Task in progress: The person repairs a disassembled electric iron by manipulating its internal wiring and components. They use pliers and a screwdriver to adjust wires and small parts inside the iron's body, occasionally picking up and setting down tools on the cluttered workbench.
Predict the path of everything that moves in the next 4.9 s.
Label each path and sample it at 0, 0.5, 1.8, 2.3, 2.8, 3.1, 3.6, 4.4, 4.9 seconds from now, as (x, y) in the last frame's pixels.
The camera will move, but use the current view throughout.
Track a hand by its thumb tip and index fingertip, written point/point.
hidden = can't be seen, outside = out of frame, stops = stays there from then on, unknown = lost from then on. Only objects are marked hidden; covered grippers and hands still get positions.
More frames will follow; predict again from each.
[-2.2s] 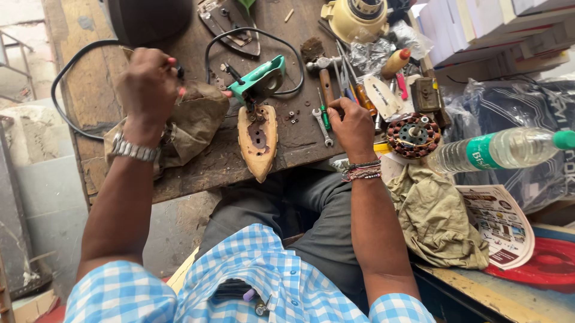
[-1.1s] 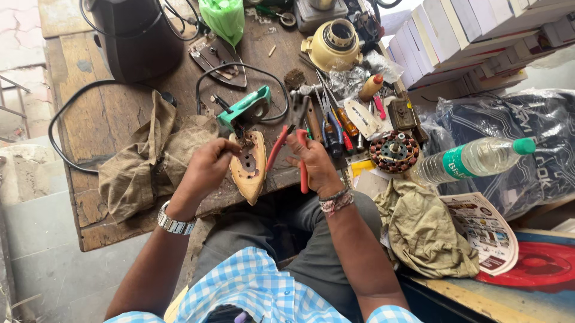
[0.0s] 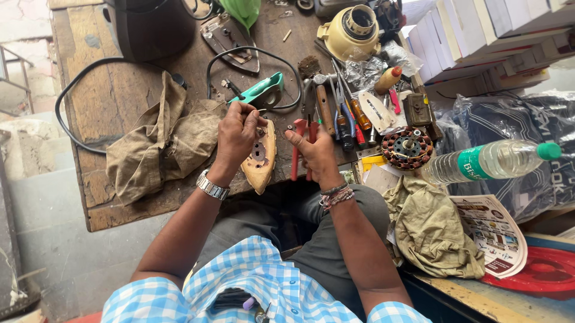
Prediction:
red-handled pliers: (304, 131) (286, 129) (279, 121) (282, 118) (282, 119) (281, 119) (286, 119) (288, 136) (307, 130)
short thin wire piece: (260, 110) (264, 108) (263, 105) hidden hidden hidden hidden (264, 117) (264, 127)
left hand: (257, 112)/(255, 114) (259, 108)/(254, 112) (265, 106)/(266, 105) (262, 108)/(261, 108) (260, 110)/(261, 117) (258, 108)/(263, 113) (262, 111)/(266, 115) (259, 118)/(260, 120) (263, 126)/(266, 128)
right hand: (288, 135)/(300, 129) (280, 154)/(280, 144) (284, 151)/(277, 133) (283, 144)/(283, 124) (277, 151)/(281, 131) (280, 144)/(282, 126) (273, 148)/(281, 132) (287, 154)/(277, 158) (299, 150)/(304, 154)

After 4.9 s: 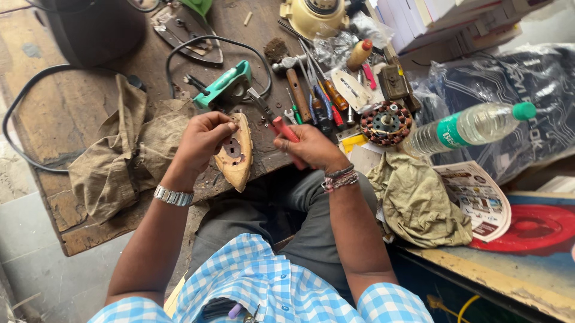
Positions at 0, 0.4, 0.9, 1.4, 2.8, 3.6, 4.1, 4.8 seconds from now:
red-handled pliers: (277, 126) (344, 107) (342, 117) stops
short thin wire piece: (236, 125) (238, 132) (247, 127) (253, 136) (253, 143) (256, 147) (255, 146) (257, 142)
left hand: (234, 124)/(237, 125) (238, 133)/(239, 132) (237, 131)/(243, 136) (247, 136)/(254, 140) (251, 148)/(251, 148) (254, 153)/(253, 147) (257, 153)/(251, 150) (255, 150)/(252, 144)
right hand: (275, 144)/(282, 147) (339, 127)/(348, 119) (303, 117)/(303, 103) (259, 138)/(256, 128) (257, 146)/(259, 139) (256, 146)/(262, 141) (256, 148)/(263, 142) (259, 141)/(267, 136)

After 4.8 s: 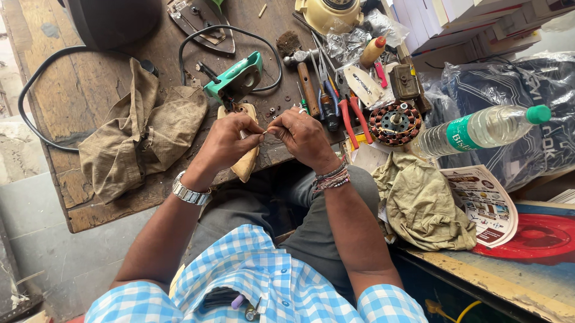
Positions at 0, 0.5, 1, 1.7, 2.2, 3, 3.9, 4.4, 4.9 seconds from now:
short thin wire piece: (265, 132) (254, 133) (239, 125) (229, 108) (229, 108) hidden hidden hidden hidden
left hand: (263, 139)/(259, 134) (254, 136)/(245, 133) (230, 129)/(229, 129) (227, 112)/(224, 109) (227, 112)/(225, 109) (233, 119)/(231, 105) stops
right hand: (268, 130)/(275, 126) (257, 133)/(266, 131) (249, 127)/(253, 122) (242, 99)/(234, 87) (239, 108)/(235, 99) (247, 104)/(249, 101) (240, 102)/(242, 106) (241, 106)/(239, 100) (242, 103)/(241, 109)

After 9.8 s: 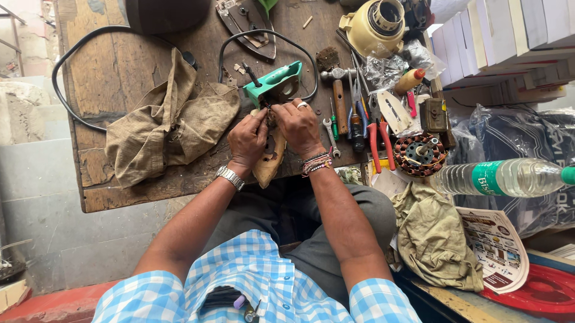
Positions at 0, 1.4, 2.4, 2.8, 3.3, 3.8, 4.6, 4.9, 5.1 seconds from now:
red-handled pliers: (378, 138) (378, 138) (378, 138) (378, 138) (378, 138) (381, 138) (377, 131) (377, 118) (387, 110)
right hand: (276, 113)/(275, 105) (277, 114)/(274, 104) (279, 111)/(277, 105) (275, 116)/(273, 109) (271, 109)/(273, 110) (376, 128)/(381, 126) (364, 138)/(384, 120) (367, 121)/(382, 114) (380, 112)/(391, 107)

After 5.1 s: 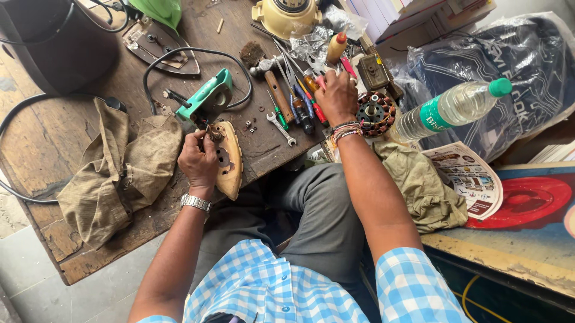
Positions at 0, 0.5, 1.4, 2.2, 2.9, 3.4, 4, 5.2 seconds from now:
red-handled pliers: (322, 83) (336, 88) stops
long red-handled screwdriver: (316, 108) (316, 108) (279, 25) (283, 25) (313, 106) stops
roll of black tape: hidden hidden outside (219, 44) (219, 44) (232, 43) hidden (300, 108)
right hand: (321, 87)/(328, 78) (317, 106)/(320, 99) (282, 35)/(286, 22) (287, 32)/(289, 22) (243, 78)/(238, 69) (235, 65)/(229, 58) (293, 116)/(297, 115) (214, 126)/(218, 128)

